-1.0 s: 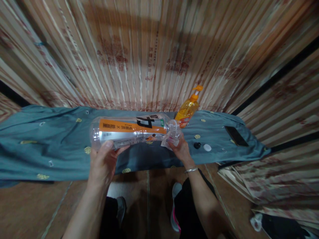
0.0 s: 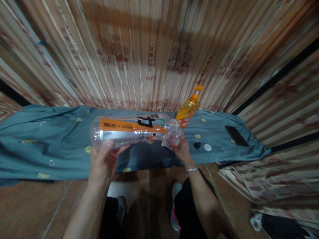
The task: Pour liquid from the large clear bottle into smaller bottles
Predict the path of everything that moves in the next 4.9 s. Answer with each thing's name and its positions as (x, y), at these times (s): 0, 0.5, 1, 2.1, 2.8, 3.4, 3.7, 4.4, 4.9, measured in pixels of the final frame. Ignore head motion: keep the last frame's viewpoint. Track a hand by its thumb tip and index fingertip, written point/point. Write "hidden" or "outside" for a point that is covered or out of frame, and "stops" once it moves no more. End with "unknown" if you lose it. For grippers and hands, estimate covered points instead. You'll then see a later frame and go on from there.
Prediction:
left hand: (115, 137)/(108, 123) (114, 138)/(108, 126) (115, 138)/(106, 122) (115, 137)/(109, 127) (114, 138)/(113, 125) (115, 140)/(114, 126) (116, 142)/(110, 126) (114, 142)/(109, 126) (115, 142)/(106, 122)

